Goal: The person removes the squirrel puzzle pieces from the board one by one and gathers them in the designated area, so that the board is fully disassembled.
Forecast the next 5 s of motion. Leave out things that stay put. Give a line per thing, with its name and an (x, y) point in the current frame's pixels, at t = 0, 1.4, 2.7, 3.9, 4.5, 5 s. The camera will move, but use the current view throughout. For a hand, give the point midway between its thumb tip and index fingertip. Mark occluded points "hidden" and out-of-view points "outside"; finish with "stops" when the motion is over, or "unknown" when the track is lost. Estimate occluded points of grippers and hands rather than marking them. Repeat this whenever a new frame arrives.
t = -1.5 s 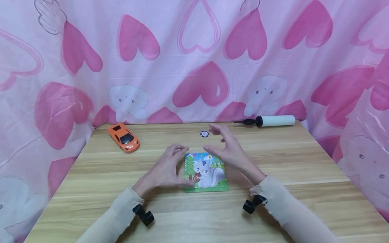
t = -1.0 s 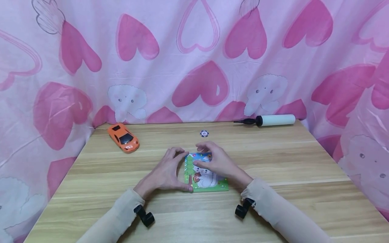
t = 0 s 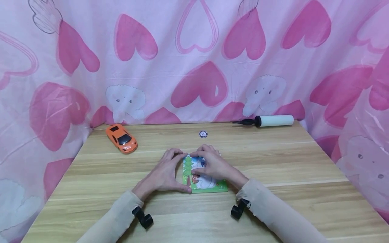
blue and green sky-and-treetop puzzle piece: (191, 161) (198, 151) (270, 131) (276, 156) stops
right hand: (190, 165) (199, 151) (274, 131) (279, 155) (279, 154) (284, 143)

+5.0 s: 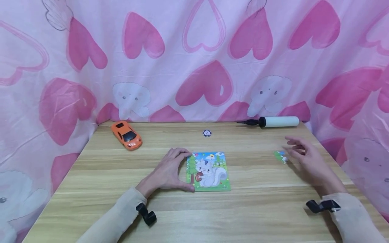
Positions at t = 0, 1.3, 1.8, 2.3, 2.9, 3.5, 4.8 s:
right hand: (289, 144) (251, 116) (223, 133) (205, 154) (198, 165) (197, 170) (194, 171)

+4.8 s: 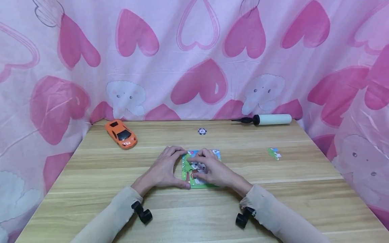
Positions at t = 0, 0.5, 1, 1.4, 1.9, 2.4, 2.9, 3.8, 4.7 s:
green and white squirrel-face puzzle piece: (191, 166) (192, 165) (192, 166) (192, 164) (203, 149) (220, 135) (252, 130) (283, 154) (284, 171)
right hand: (190, 169) (190, 169) (188, 169) (189, 167) (200, 150) (219, 136) (250, 131) (285, 156) (284, 172)

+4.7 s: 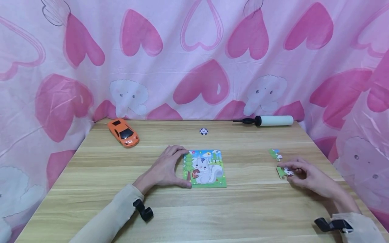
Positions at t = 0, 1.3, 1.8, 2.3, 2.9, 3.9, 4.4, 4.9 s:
right hand: (286, 173) (286, 151) (262, 137) (238, 132) (213, 141) (195, 166) (193, 174) (193, 178)

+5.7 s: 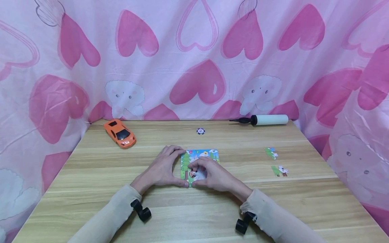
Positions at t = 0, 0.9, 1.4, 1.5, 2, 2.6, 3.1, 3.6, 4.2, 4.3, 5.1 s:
green and brown trunk-and-acorn puzzle piece: (190, 176) (194, 167) (205, 151) (208, 148) (220, 141) (253, 134) (274, 138) (290, 156) (290, 181) (289, 185) (289, 191)
right hand: (190, 177) (195, 166) (206, 151) (208, 148) (221, 142) (255, 134) (277, 140) (293, 158) (294, 182) (293, 186) (292, 192)

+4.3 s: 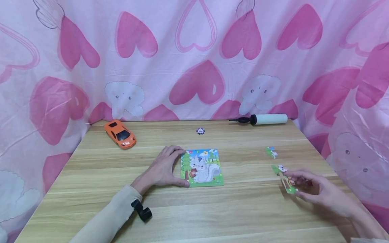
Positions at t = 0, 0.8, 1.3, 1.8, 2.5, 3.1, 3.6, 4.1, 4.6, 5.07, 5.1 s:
right hand: (293, 185) (291, 190) (292, 190) (295, 169) (257, 135) (223, 129) (207, 134) (198, 147) (194, 156) stops

